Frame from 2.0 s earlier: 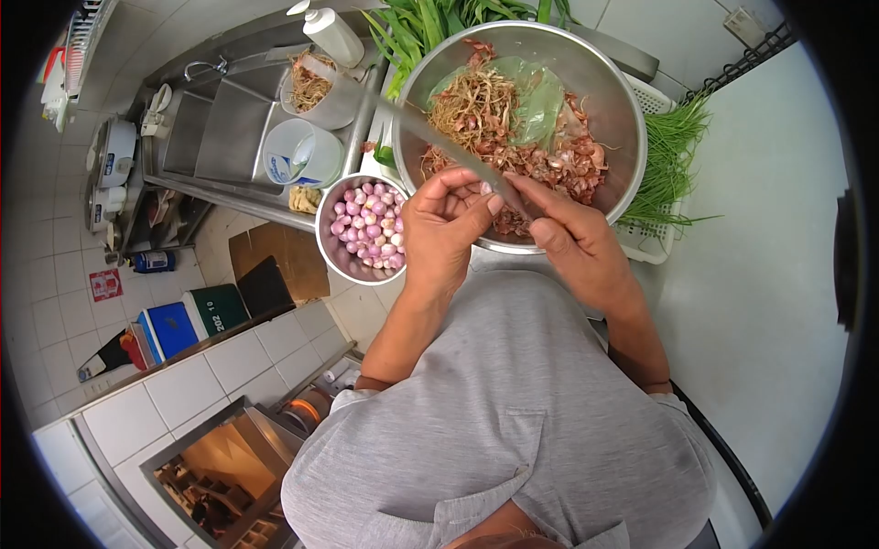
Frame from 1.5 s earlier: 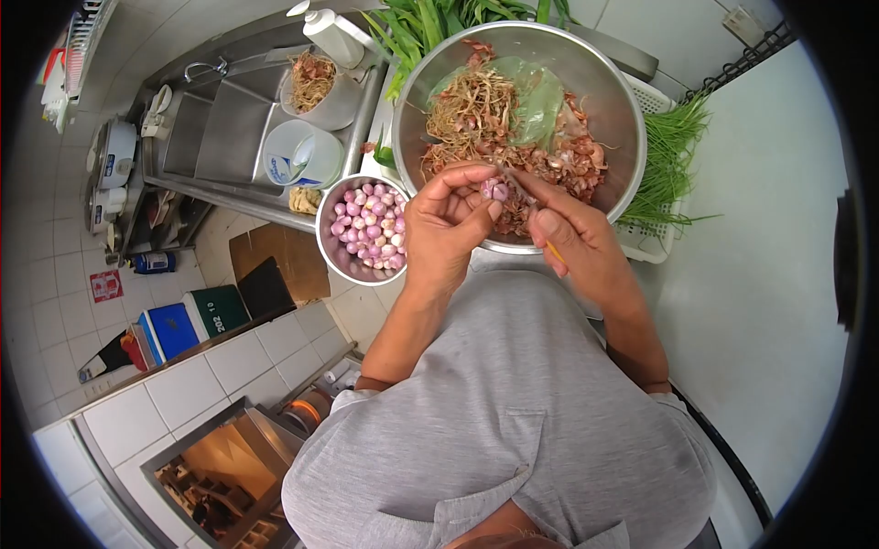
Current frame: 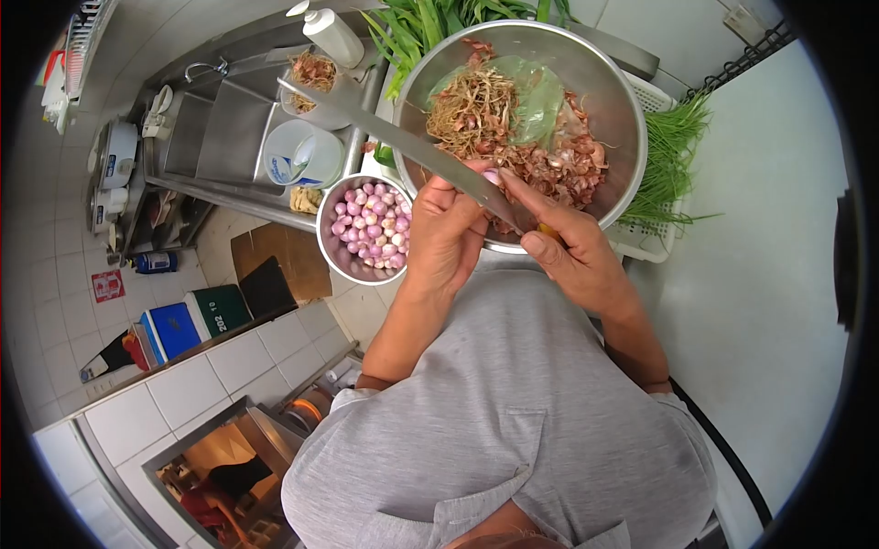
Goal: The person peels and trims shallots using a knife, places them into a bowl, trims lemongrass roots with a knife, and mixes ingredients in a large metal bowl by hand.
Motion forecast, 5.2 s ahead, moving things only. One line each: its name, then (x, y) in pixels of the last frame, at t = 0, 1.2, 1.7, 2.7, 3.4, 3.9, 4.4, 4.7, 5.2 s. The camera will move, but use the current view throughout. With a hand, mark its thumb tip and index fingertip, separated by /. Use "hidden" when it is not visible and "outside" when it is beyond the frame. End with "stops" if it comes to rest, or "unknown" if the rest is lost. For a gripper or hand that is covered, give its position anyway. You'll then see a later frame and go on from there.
large knife with yellow handle: (453, 173) (465, 163) (462, 159) (494, 158) (499, 162) (512, 141) (450, 176) (485, 164) (526, 133)
right hand: (524, 241)/(511, 177) (520, 230)/(513, 170) (516, 228)/(513, 164) (538, 214)/(521, 166) (539, 218)/(516, 179) (547, 204)/(526, 167) (518, 239)/(511, 173) (531, 221)/(512, 174) (559, 200)/(541, 161)

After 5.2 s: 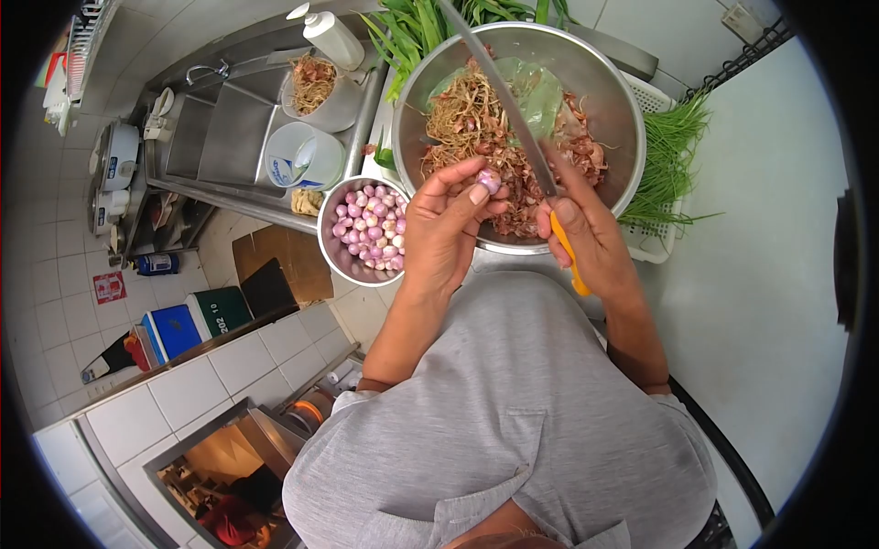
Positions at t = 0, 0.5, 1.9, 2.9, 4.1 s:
large knife with yellow handle: (525, 135) (454, 175) (451, 173) (587, 138) (592, 155)
small purple shallot: (488, 181) (491, 185) (491, 183) (352, 221) hidden
left hand: (479, 188)/(479, 160) (484, 202)/(479, 172) (478, 192)/(483, 167) (360, 211)/(353, 204) (444, 121)/(448, 126)
right hand: (557, 201)/(539, 162) (524, 236)/(511, 180) (523, 233)/(511, 172) (589, 171)/(573, 174) (589, 196)/(576, 192)

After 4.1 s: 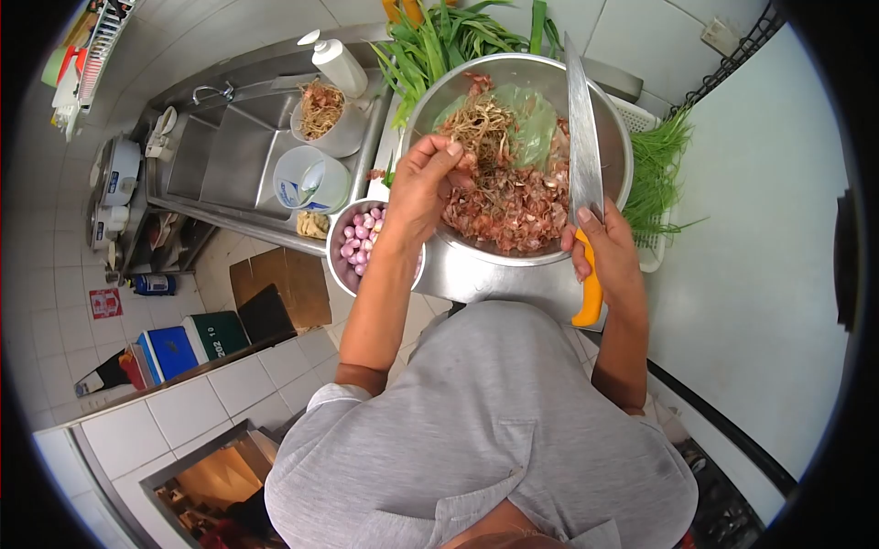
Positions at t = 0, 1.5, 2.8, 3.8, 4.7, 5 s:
large knife with yellow handle: (585, 172) (606, 158) (477, 85) (560, 121) (626, 180) (624, 170)
bunch of dried shallot stalks: (479, 126) (371, 22) (312, 19) (274, 53) (329, 109) (324, 110)
left hand: (455, 144)/(458, 149) outside (232, 6)/outside (253, 46)/(273, 23) (329, 113)/(327, 111) (343, 92)/(340, 88)
right hand: (583, 207)/(572, 205) (600, 196)/(594, 198) (466, 98)/(450, 104) (540, 145)/(538, 141) (606, 206)/(606, 200) (610, 200)/(610, 188)

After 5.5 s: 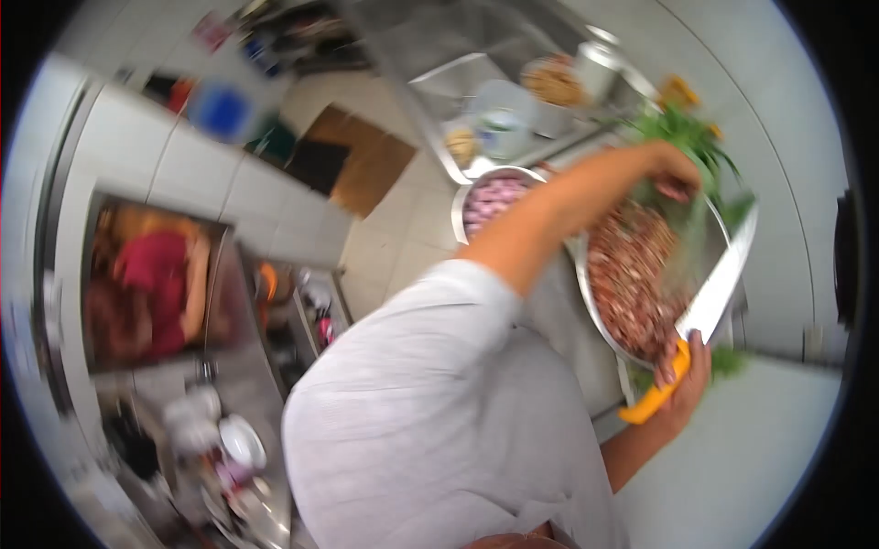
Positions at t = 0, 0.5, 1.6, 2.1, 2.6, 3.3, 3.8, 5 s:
large knife with yellow handle: (707, 305) (680, 302) (697, 339) (704, 346) (704, 353) (666, 307) (668, 292) (682, 275)
green plastic bag: (689, 226) (677, 197) (720, 226) (726, 245) stops
small pale pink shallot: hidden hidden hidden (662, 230) (663, 245) (660, 268) (657, 272) (665, 279)
left hand: (685, 202)/(680, 197) (647, 176)/(642, 175) (672, 228)/(679, 213) (666, 232)/(665, 222) (663, 245)/(660, 236) (665, 262)/(665, 259) (659, 265)/(659, 258) (662, 285)/(663, 268)
right hand: (698, 332)/(686, 336) (690, 306)/(689, 298) (678, 376)/(685, 348) (671, 392)/(690, 369) (688, 399)/(705, 382) (664, 360)/(671, 340) (668, 340)/(671, 321) (677, 324)/(673, 297)

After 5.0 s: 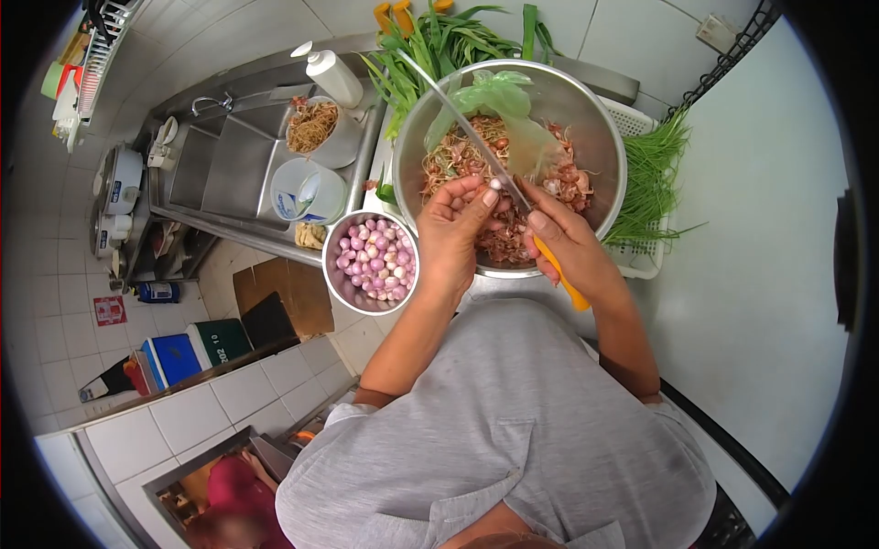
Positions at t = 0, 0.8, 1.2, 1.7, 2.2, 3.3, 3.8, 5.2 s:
large knife with yellow handle: (497, 167) (500, 174) (483, 198) (481, 193) (486, 187) (509, 170) (462, 189) (465, 198)
small pale pink shallot: (493, 185) (478, 185) (477, 195) (492, 209) (489, 204) (478, 201) stops
left hand: (492, 195)/(484, 179) (472, 194)/(470, 173) (474, 202)/(468, 183) (494, 215)/(486, 195) (498, 221)/(481, 193) (470, 211)/(471, 179) stops
right hand: (533, 214)/(517, 188) (539, 223)/(524, 190) (532, 244)/(522, 204) (529, 238)/(517, 198) (518, 228)/(500, 202) (543, 209)/(522, 204) (520, 242)/(515, 188) (521, 247)/(506, 197)

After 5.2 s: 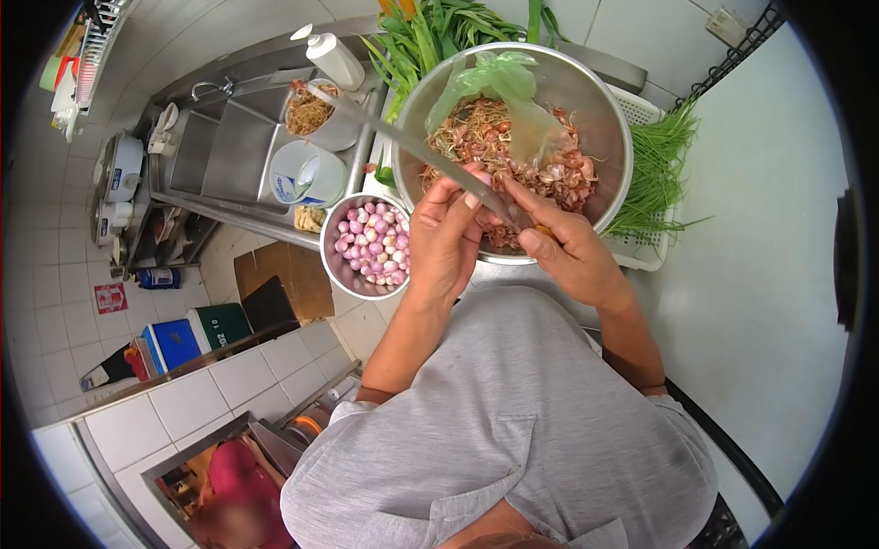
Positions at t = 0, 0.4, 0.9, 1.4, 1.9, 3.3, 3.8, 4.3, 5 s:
large knife with yellow handle: (464, 180) (454, 184) (504, 164) (445, 207) (451, 193) (463, 183) (500, 177) (491, 186) (502, 152)
small pale pink shallot: (481, 183) (485, 186) (482, 191) (481, 195) (484, 193) (486, 206) (483, 196) (485, 197) (475, 191)
left hand: (475, 193)/(475, 165) (483, 199)/(473, 174) (479, 204)/(475, 175) (484, 206)/(473, 187) (482, 214)/(471, 181) (484, 221)/(477, 183) (481, 215)/(472, 174) (489, 214)/(478, 178) (471, 191)/(472, 165)
right hand: (522, 233)/(508, 180) (512, 241)/(506, 177) (531, 216)/(511, 178) (511, 255)/(502, 187) (517, 245)/(508, 181) (522, 238)/(507, 193) (534, 224)/(519, 181) (528, 225)/(504, 185) (539, 202)/(517, 171)

